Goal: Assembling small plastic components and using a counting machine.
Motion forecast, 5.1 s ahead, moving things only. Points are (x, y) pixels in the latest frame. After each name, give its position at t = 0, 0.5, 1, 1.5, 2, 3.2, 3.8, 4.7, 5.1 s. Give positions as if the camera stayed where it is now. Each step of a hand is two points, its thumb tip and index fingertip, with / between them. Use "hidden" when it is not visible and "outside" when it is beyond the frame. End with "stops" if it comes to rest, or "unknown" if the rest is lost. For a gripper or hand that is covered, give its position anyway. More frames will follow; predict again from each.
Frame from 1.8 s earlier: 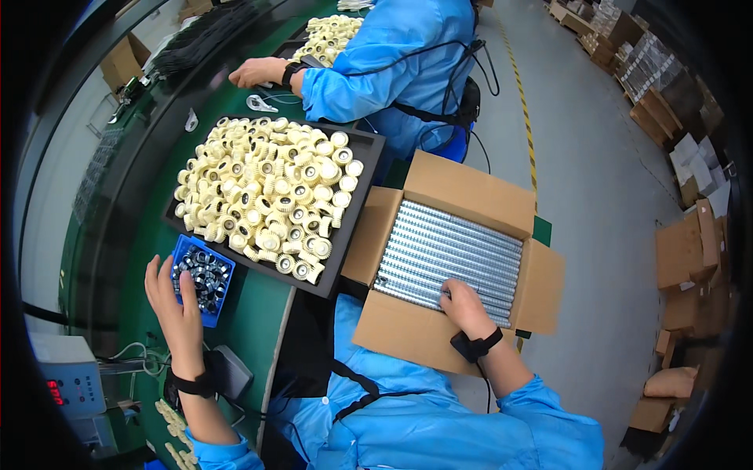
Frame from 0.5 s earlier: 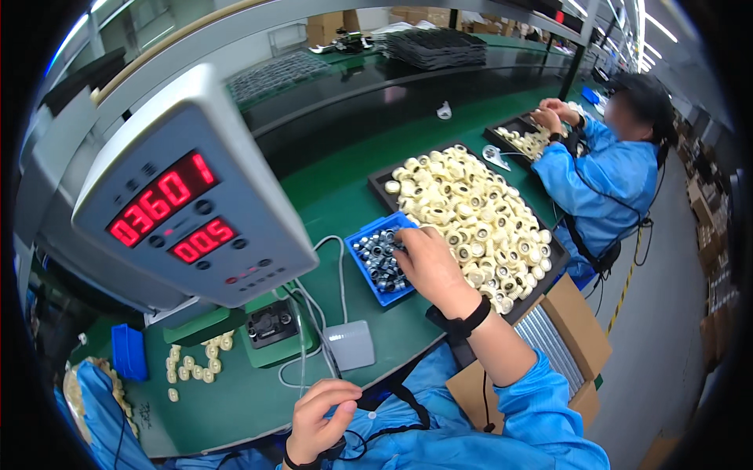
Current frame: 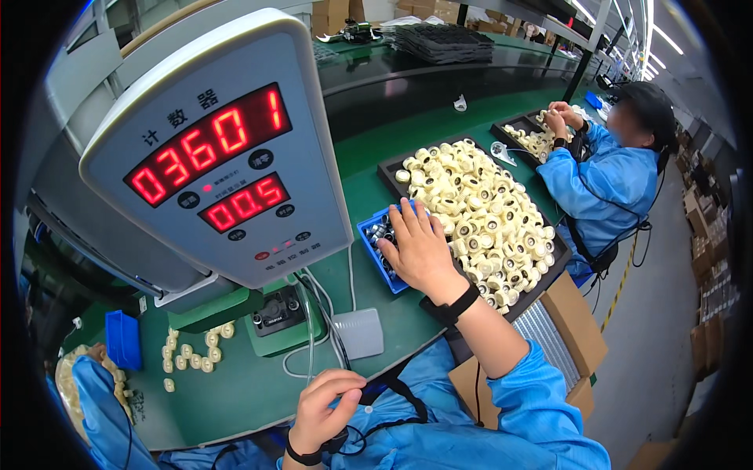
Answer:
left hand: (358, 392)/(360, 385) (347, 402)/(347, 396) (343, 405)/(345, 402) (365, 420)/(365, 414) (369, 414)/(372, 407) (365, 409)/(367, 404) (359, 410)/(363, 404) (364, 410)/(371, 405) (376, 409)/(382, 405)
right hand: (385, 245)/(398, 210) (390, 239)/(404, 201) (528, 348)/(527, 342) (488, 344)/(491, 346) (481, 340)/(491, 342) (477, 339)/(488, 341) (477, 337)/(488, 340) (497, 340)/(497, 339) (490, 345)/(492, 342)

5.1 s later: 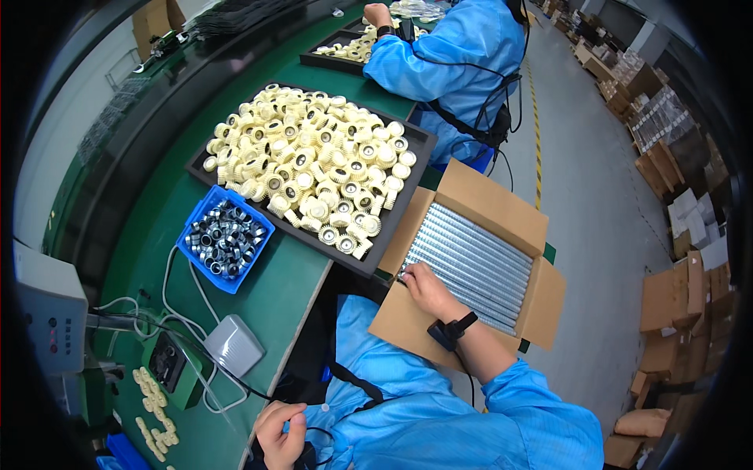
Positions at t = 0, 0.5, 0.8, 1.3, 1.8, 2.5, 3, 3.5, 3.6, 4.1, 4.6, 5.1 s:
handful of metal rings: (404, 275) (392, 234) (216, 188) hidden hidden hidden hidden hidden hidden hidden hidden hidden
handful of metal rings: hidden hidden hidden hidden hidden hidden (432, 280) (434, 283) (439, 284) (447, 285) (348, 272) (199, 241)
left hand: (298, 413)/(301, 406) (302, 422)/(302, 415) (286, 435)/(289, 428) (283, 443)/(284, 435) (288, 443)/(288, 438) (306, 427)/(307, 423) (266, 446)/(266, 439) outside/(201, 463) (196, 469)/(198, 460) (200, 467)/(201, 459) (209, 458)/(209, 453) (211, 454)/(211, 448)
right hand: (405, 276)/(408, 270) (389, 220)/(381, 221) (214, 200)/(218, 189) (234, 194)/(230, 183) (457, 264)/(453, 256) (425, 291)/(430, 289) (429, 285)/(434, 286) (435, 284)/(439, 290) (437, 284)/(442, 291) (440, 283)/(451, 294) (388, 208)/(400, 232) (203, 249)/(198, 239)

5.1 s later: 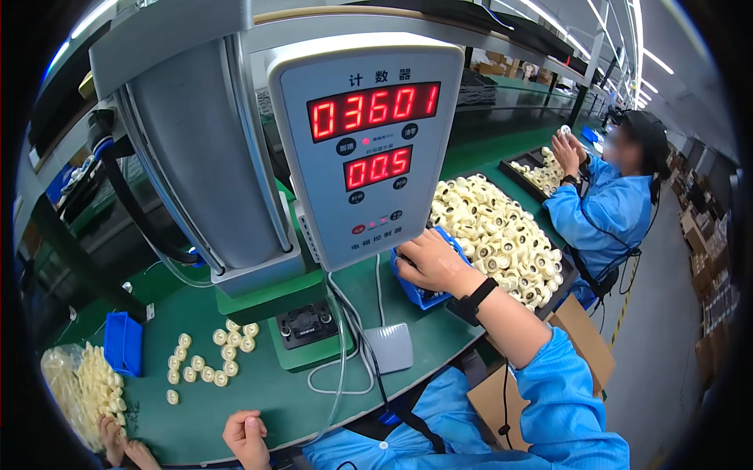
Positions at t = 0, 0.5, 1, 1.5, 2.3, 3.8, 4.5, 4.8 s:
handful of metal rings: hidden hidden hidden (536, 406) (537, 412) (535, 410) (562, 395) (567, 361)
left hand: (250, 417)/(255, 412) (250, 413)/(254, 409) (243, 414)/(246, 411) (232, 408)/(236, 405) (235, 412)/(240, 412) (246, 413)/(250, 409) stops
right hand: (404, 262)/(405, 253) (408, 265)/(405, 247) (562, 355)/(567, 343) (531, 410)/(536, 405) (533, 410)/(533, 417) (533, 407)/(533, 415) (563, 386)/(556, 401) (572, 344)/(564, 363)

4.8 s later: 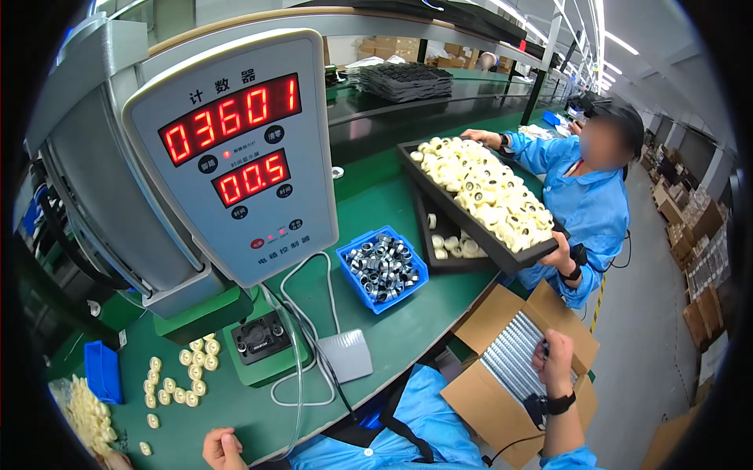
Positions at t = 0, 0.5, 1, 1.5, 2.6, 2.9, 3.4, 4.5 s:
handful of metal rings: (545, 349) (374, 257) hidden hidden hidden hidden hidden hidden
left hand: (226, 435)/(229, 431) (229, 434)/(230, 430) (229, 436)/(232, 431) (224, 431)/(227, 426) (220, 429)/(220, 421) (222, 426)/(227, 425) (226, 431)/(229, 426) (157, 416)/(147, 427)
right hand: (548, 331)/(542, 351) (358, 252)/(375, 261) (361, 250)/(367, 245) (361, 261)/(369, 239) (487, 289)/(510, 282) (502, 288)/(520, 279) (510, 275)/(522, 266) (382, 348)/(382, 334)

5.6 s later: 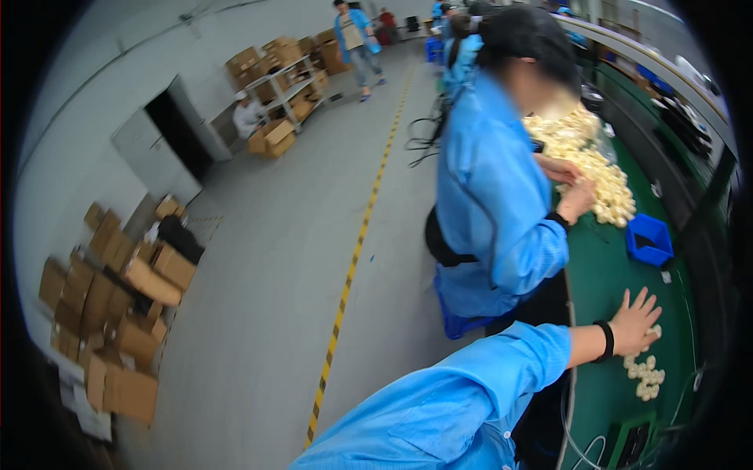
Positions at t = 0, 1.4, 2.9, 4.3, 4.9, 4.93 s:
left hand: (647, 344)/(654, 315) (608, 366)/(609, 356) (620, 303)/(616, 274) (641, 370)/(651, 355) (605, 422)/(615, 418) (601, 428)/(611, 423)
right hand: outside (550, 458)/(563, 455) outside unknown

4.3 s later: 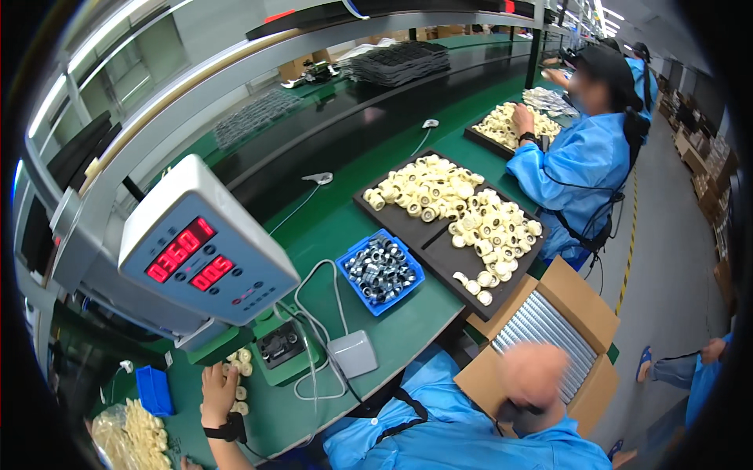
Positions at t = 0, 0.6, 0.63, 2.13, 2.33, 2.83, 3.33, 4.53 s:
green bench press with digital counter: (212, 329) (212, 329) (212, 329) (212, 329) (212, 329) (212, 329) (212, 329) (213, 291)
left hand: (234, 371)/(220, 359) (282, 400)/(273, 393) (288, 400)/(279, 392) (363, 402)/(365, 401) (362, 402)/(362, 401) (309, 434)/(309, 434) (275, 391)/(246, 378) (288, 360)/(269, 351)
right hand: (515, 379)/(515, 384) (389, 280)/(394, 276) (389, 280)/(394, 275) unknown

